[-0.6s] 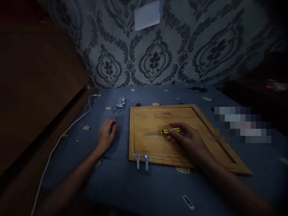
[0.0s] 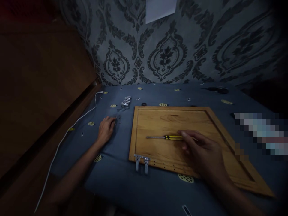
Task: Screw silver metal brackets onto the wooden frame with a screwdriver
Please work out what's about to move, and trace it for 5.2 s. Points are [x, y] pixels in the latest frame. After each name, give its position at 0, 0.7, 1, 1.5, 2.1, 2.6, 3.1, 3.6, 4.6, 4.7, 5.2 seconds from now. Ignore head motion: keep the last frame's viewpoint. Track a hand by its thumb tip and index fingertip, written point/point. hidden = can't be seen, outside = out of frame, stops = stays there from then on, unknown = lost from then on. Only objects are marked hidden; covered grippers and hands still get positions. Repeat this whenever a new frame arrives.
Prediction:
silver metal bracket: hidden hidden hidden [124, 104] [149, 119] [151, 124] [142, 121] [134, 122] [135, 120] [136, 119] [139, 123]
silver metal bracket: hidden hidden hidden hidden [125, 141] [125, 141] [125, 139] [123, 140] [121, 106] [121, 107] hidden
left hand: [113, 121]/[117, 120] [114, 122]/[115, 124] [115, 122]/[116, 124] [116, 123]/[117, 124] [117, 122]/[118, 123] [122, 135]/[126, 134] [125, 137]/[128, 138] [124, 136]/[127, 137] [122, 110]/[123, 110] [124, 110]/[123, 109] [120, 108]/[121, 109]
right hand: [177, 131]/[177, 134] [174, 136]/[176, 145] [146, 126]/[144, 128] [119, 113]/[120, 109] [142, 114]/[144, 119] [147, 122]/[150, 124] [138, 124]/[140, 124] [130, 121]/[132, 124] [131, 122]/[135, 124] [132, 122]/[136, 124] [136, 125]/[138, 127]

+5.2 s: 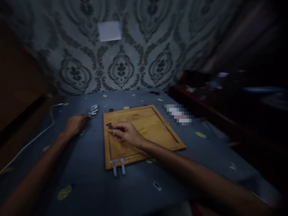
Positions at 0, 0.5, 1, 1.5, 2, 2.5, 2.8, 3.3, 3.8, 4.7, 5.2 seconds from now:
silver metal bracket: [111, 129] [118, 135] [127, 144] [126, 146] [133, 163] [132, 165] [131, 165] [132, 164] stops
left hand: [88, 118]/[90, 119] [91, 120]/[88, 123] [130, 138]/[126, 138] [132, 140]/[124, 139] [128, 146]/[128, 148] [121, 151]/[122, 155] [126, 181]/[125, 158] [129, 177]/[123, 162] [134, 179]/[128, 160] [135, 177]/[129, 161] [133, 171]/[129, 161]
right hand: [108, 132]/[110, 132] [116, 137]/[114, 134] [124, 147]/[120, 125] [129, 154]/[128, 154] [133, 172]/[134, 177] [131, 175]/[132, 182] [131, 175]/[131, 179] [132, 172]/[131, 178] [131, 172]/[131, 179] [133, 169]/[135, 183] [133, 168]/[136, 183]

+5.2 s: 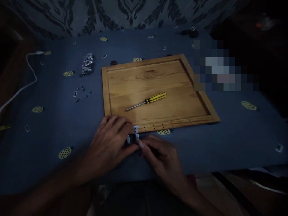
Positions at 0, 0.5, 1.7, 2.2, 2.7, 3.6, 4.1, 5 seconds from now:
small metal screw: hidden hidden hidden hidden hidden hidden [92, 92] [128, 108]
left hand: [138, 142]/[134, 131] [138, 141]/[134, 132] [138, 141]/[135, 132] [138, 141]/[134, 133] [139, 141]/[135, 133] [140, 144]/[138, 126] [143, 147]/[135, 130] [138, 143]/[134, 132]
right hand: [139, 141]/[141, 156] [139, 141]/[140, 154] [139, 141]/[141, 157] [139, 141]/[140, 154] [139, 141]/[140, 154] [126, 121]/[119, 126] [90, 98]/[92, 94] [122, 105]/[125, 100]

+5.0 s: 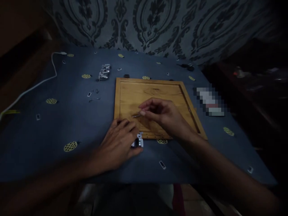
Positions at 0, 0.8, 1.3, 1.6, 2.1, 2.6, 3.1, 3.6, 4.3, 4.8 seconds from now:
small metal screw: [139, 114] [141, 131] [141, 132] stops
right hand: [135, 110]/[137, 107] [139, 135]/[141, 127] [139, 135]/[139, 125] [139, 136]/[138, 125] [137, 136]/[138, 127] [141, 134]/[143, 134] [140, 135]/[139, 135] [141, 134]/[138, 134] [140, 134]/[139, 134] [141, 135]/[142, 134]

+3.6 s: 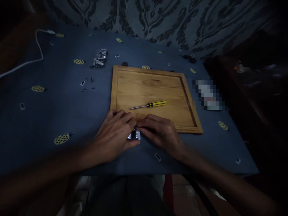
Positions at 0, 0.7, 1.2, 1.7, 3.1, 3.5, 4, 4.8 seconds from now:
yellow and black screwdriver: [149, 105] [149, 105] [149, 105] [149, 105] [150, 105] [151, 105] [181, 105] [173, 119]
right hand: [138, 127]/[135, 127] [137, 127]/[136, 128] [138, 128]/[139, 127] [138, 127]/[136, 128] [150, 100]/[148, 96] [159, 109]/[156, 108] [188, 102]/[193, 101] [185, 111]/[184, 112]

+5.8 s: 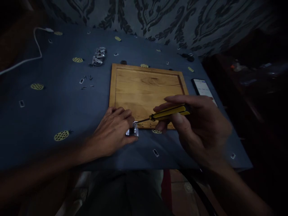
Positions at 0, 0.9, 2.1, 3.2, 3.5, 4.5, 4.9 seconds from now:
yellow and black screwdriver: [160, 115] [157, 113] [158, 112] [158, 118] [156, 115] [160, 114] [182, 106]
right hand: [171, 112]/[164, 100] [156, 110]/[164, 100] [162, 110]/[156, 95] [156, 117]/[162, 108] [155, 116]/[157, 103] [156, 116]/[159, 106] [171, 106]/[183, 100]

